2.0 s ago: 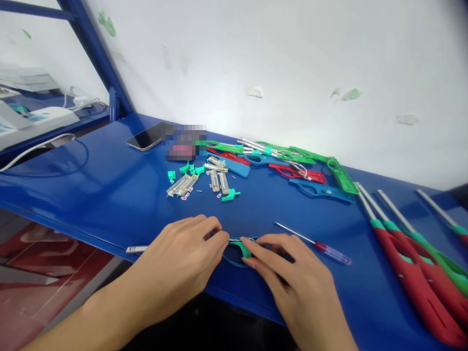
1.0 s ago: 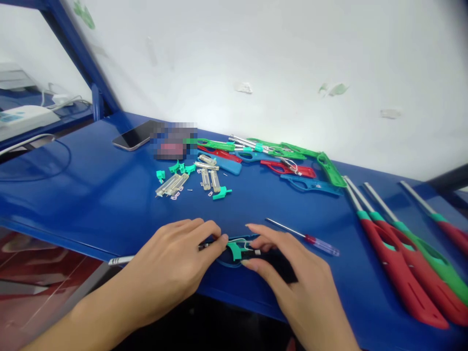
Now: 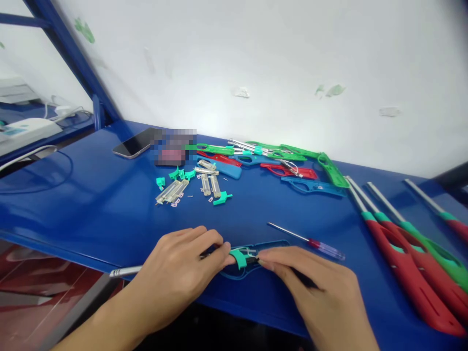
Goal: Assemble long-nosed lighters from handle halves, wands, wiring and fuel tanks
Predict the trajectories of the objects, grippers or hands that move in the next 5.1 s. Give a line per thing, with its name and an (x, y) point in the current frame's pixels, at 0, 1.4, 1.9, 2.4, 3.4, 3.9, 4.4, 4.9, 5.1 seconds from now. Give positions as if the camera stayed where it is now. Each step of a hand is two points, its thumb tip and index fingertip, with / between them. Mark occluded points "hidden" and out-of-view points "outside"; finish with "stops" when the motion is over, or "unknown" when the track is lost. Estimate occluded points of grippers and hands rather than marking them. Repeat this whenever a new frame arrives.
blue lighter body with metal wand and green trigger: (238, 259) (243, 261) (246, 260) (243, 266) (242, 269) (241, 268) (235, 270) stops
left hand: (230, 254)/(228, 253) (235, 260)/(244, 261) (232, 284)/(244, 263) (232, 282)/(243, 270) (228, 279)/(238, 273) (220, 281)/(236, 272) (211, 283)/(231, 275) (211, 282)/(230, 274) (215, 283)/(231, 274)
right hand: (271, 257)/(258, 264) (278, 267)/(253, 267) (285, 271)/(256, 269) (273, 311)/(250, 284) (283, 290)/(255, 279) (263, 290)/(248, 278) (266, 291)/(246, 282) (257, 284)/(249, 279) (254, 280)/(247, 280)

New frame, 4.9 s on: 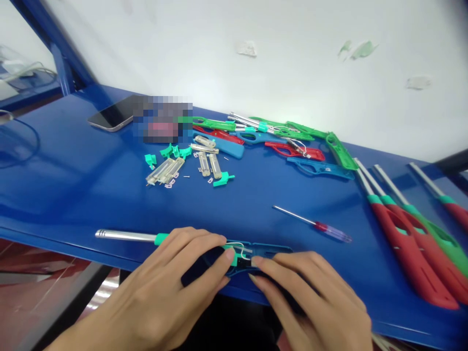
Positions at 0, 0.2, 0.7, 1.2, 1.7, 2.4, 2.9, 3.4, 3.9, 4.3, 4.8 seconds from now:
left hand: (214, 270)/(235, 260) (218, 271)/(236, 260) (219, 267)/(244, 264) (220, 268)/(244, 269) (218, 269)/(240, 267) (229, 275)/(241, 271) (227, 276)/(242, 269) (227, 273)/(250, 263) (225, 271)/(249, 263) (233, 274)/(248, 263) (225, 271)/(243, 263)
right hand: (266, 271)/(256, 265) (262, 267)/(253, 265) (267, 263)/(252, 265) (264, 269)/(257, 265) (278, 271)/(255, 264) (269, 271)/(251, 268) (272, 267)/(257, 264) (273, 268)/(258, 266) (276, 267)/(253, 262) (276, 269)/(257, 268) (272, 269)/(256, 262)

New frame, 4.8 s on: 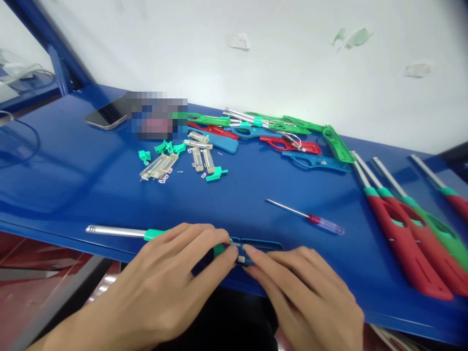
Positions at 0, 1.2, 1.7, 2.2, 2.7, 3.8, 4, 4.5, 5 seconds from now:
blue lighter body with metal wand and green trigger: (236, 248) (226, 251) (224, 251) (224, 251) (226, 251) (228, 250) (228, 250) (220, 249) (219, 246)
left hand: (212, 261)/(233, 255) (204, 257)/(226, 253) (206, 254)/(218, 251) (203, 254)/(218, 251) (186, 252)/(219, 260) (208, 272)/(225, 268) (197, 269)/(226, 263) (180, 242)/(200, 237) (178, 234)/(189, 229)
right hand: (260, 260)/(245, 254) (248, 259)/(241, 257) (244, 257)/(238, 255) (246, 262)/(236, 251) (249, 259)/(240, 257) (242, 267)/(237, 264) (243, 264)/(237, 263) (263, 265)/(252, 261) (256, 262)/(248, 237)

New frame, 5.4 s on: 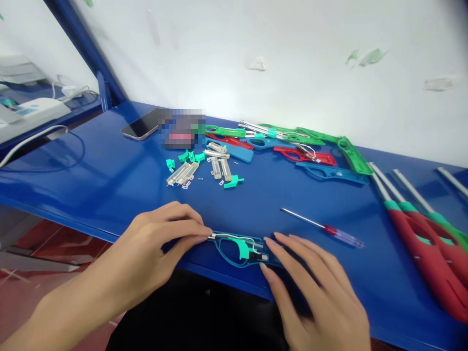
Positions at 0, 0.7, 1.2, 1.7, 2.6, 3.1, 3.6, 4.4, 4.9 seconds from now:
blue lighter body with metal wand and green trigger: (240, 249) (251, 232) stops
plain blue handle half: (331, 174) (325, 168) (333, 167) (321, 207) (338, 222) (291, 179) stops
blue handle half with green switch: (238, 153) (238, 153) (238, 153) (238, 153) (238, 153) (238, 153) (252, 151) (290, 146) (270, 222)
left hand: (204, 228)/(214, 238) (213, 225)/(226, 216) (208, 224)/(228, 211) (213, 221)/(228, 206) (221, 222)/(230, 206) (217, 224)/(230, 209) (211, 222)/(228, 209) (211, 221)/(229, 208) (203, 212)/(222, 193)
right hand: (273, 266)/(268, 242) (343, 182)/(329, 173) (344, 173)/(337, 169) (312, 219)/(315, 186) (370, 222)/(319, 241) (290, 158)/(290, 145) unknown

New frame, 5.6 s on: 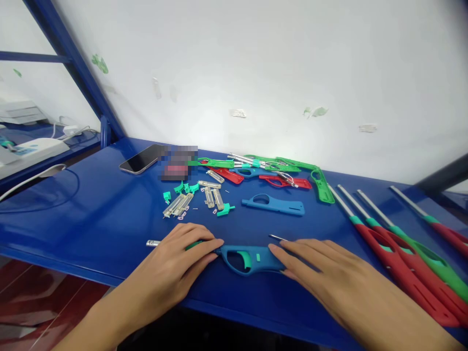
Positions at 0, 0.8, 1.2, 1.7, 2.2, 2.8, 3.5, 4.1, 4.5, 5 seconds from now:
blue lighter body with metal wand and green trigger: (238, 260) (244, 263) (246, 263) (245, 262) (244, 265) (244, 267) (245, 271) (241, 276) stops
blue handle half with green switch: (257, 258) (262, 261) (264, 261) (264, 260) (265, 264) (260, 272) (267, 273) (262, 276) stops
left hand: (213, 254)/(227, 244) (215, 255)/(230, 246) (215, 256)/(231, 248) (211, 251)/(231, 247) (219, 257)/(229, 255) (217, 263)/(237, 249) (221, 267)/(239, 252) (238, 284)/(242, 259) stops
right hand: (325, 288)/(272, 262) (316, 279)/(275, 264) (319, 278)/(279, 262) (306, 279)/(272, 258) (296, 277)/(279, 244) (271, 277)/(258, 263) (268, 280)/(263, 261) (262, 285)/(257, 263) stops

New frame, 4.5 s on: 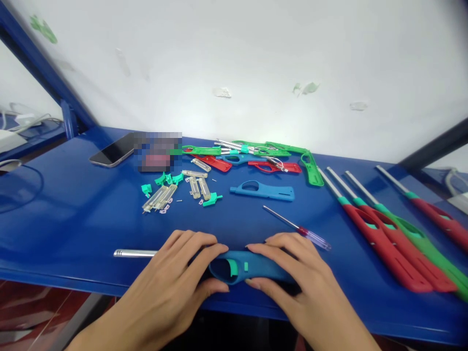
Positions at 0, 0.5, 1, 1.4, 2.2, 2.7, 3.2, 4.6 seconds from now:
blue lighter body with metal wand and green trigger: (230, 267) (230, 267) (231, 267) (222, 260) (221, 261) (220, 262) (219, 262) (205, 263)
blue handle half with green switch: (251, 266) (251, 265) (252, 264) (247, 255) (232, 231) stops
clear fuel tank: (165, 197) (165, 197) (165, 197) (165, 197) (165, 197) (164, 197) (150, 200) (129, 191)
clear fuel tank: (204, 188) (204, 188) (204, 188) (204, 188) (204, 188) (204, 188) (204, 188) (211, 174)
left hand: (226, 277)/(227, 251) (224, 278)/(227, 254) (227, 282)/(227, 253) (213, 269)/(217, 237) (167, 214)/(175, 209) (166, 205)/(171, 204) (161, 198)/(166, 200) (152, 171)/(168, 174)
right hand: (251, 274)/(246, 249) (251, 277)/(244, 251) (252, 277)/(243, 250) (255, 273)/(253, 226) (257, 269)/(253, 230) (266, 259)/(257, 234) (267, 259)/(255, 236) (214, 183)/(219, 191)

